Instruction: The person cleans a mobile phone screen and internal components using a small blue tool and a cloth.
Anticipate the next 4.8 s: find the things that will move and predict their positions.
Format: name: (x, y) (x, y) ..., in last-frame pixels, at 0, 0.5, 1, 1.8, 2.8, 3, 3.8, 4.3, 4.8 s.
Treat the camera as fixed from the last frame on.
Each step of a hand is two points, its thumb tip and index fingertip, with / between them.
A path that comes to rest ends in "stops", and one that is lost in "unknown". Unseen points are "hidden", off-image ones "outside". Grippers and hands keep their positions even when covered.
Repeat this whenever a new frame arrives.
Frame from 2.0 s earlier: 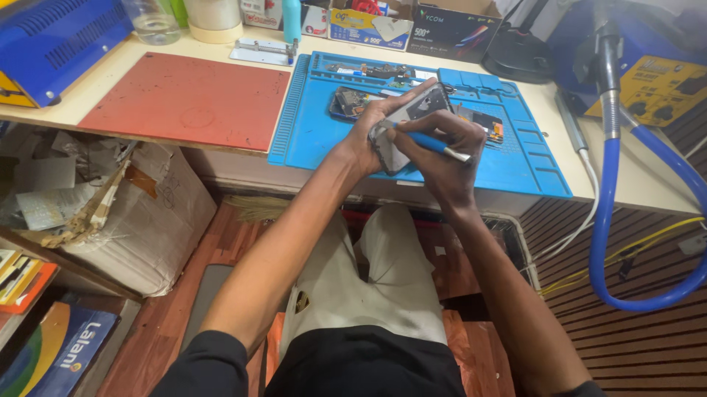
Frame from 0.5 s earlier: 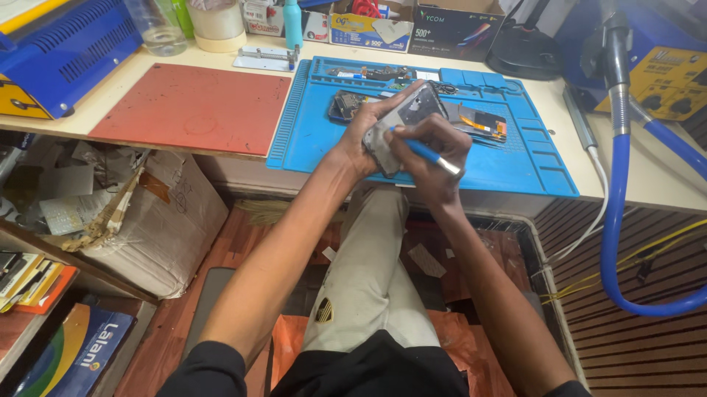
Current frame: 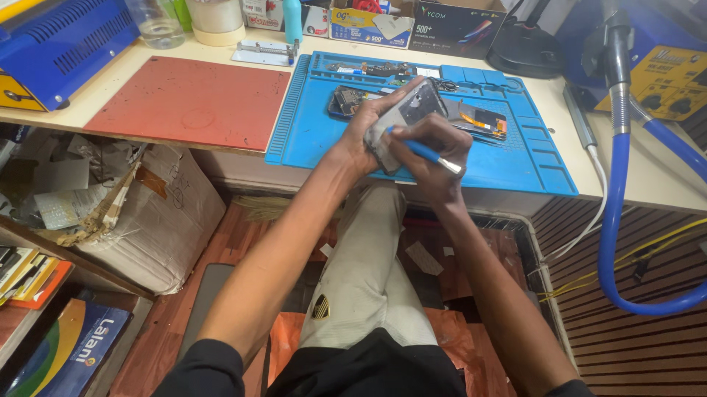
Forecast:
grey and black phone housing: (403, 125) (404, 124) (406, 132) (401, 131) (398, 145) stops
small blue cleaning tool: (423, 151) (417, 157) (423, 160) (437, 143) (445, 143) (463, 127) (448, 142) (451, 139) (452, 136)
left hand: (399, 91)/(421, 77) (402, 88)/(426, 74) (404, 97)/(429, 86) (405, 91)/(432, 77) (404, 88)/(437, 84) (411, 90)/(445, 85) stops
right hand: (390, 137)/(398, 135) (384, 145)/(395, 141) (388, 147)/(397, 143) (406, 132)/(414, 127) (409, 131)/(419, 124) (430, 110)/(437, 110) (412, 132)/(421, 127) (416, 127)/(426, 127) (419, 123)/(430, 120)

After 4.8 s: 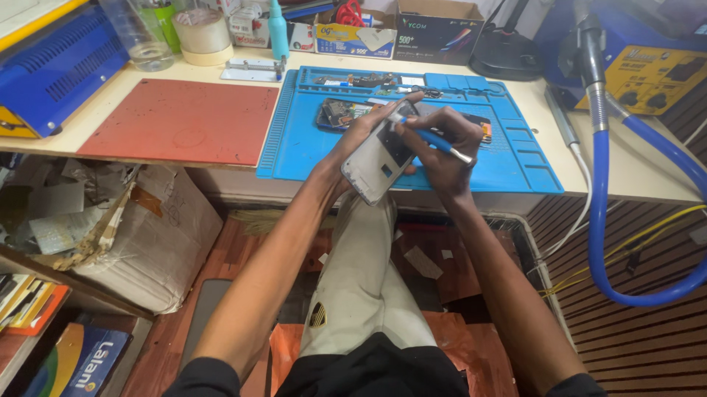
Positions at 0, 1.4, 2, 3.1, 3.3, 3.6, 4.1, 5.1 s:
small blue cleaning tool: (433, 140) (435, 122) (435, 122) (429, 134) (436, 122) (429, 132) (433, 129) (436, 123)
right hand: (401, 129)/(411, 126) (404, 111)/(415, 109) (405, 110)/(416, 110) (399, 127)/(407, 120) (407, 110)/(416, 104) (399, 124)/(405, 119) (399, 123)/(409, 117) (405, 113)/(415, 111)

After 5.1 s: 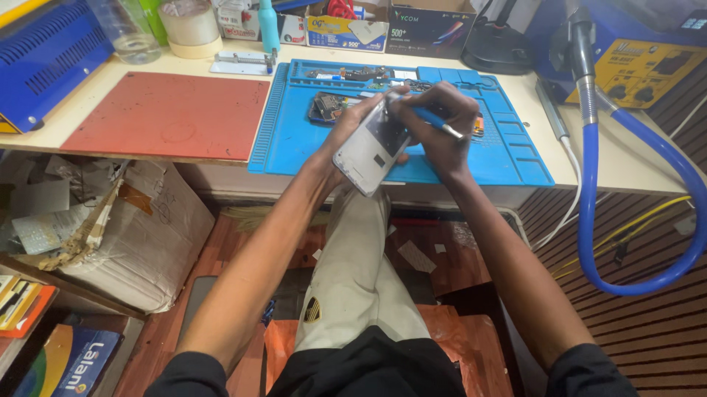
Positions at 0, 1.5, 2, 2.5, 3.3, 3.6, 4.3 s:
grey and black phone housing: (373, 143) (383, 146) (385, 146) (385, 148) (386, 155) stops
small blue cleaning tool: (428, 117) (436, 116) (437, 118) (458, 111) (401, 124) stops
left hand: (379, 92)/(408, 92) (384, 92)/(413, 88) (388, 94)/(411, 86) (379, 95)/(411, 95) (330, 88)/(393, 85) (333, 87)/(396, 91) (332, 88)/(391, 92)
right hand: (396, 107)/(406, 105) (407, 99)/(416, 103) (411, 99)/(421, 104) (429, 88)/(436, 94) (375, 123)/(378, 111) (368, 119)/(370, 108) (371, 113)/(378, 107)

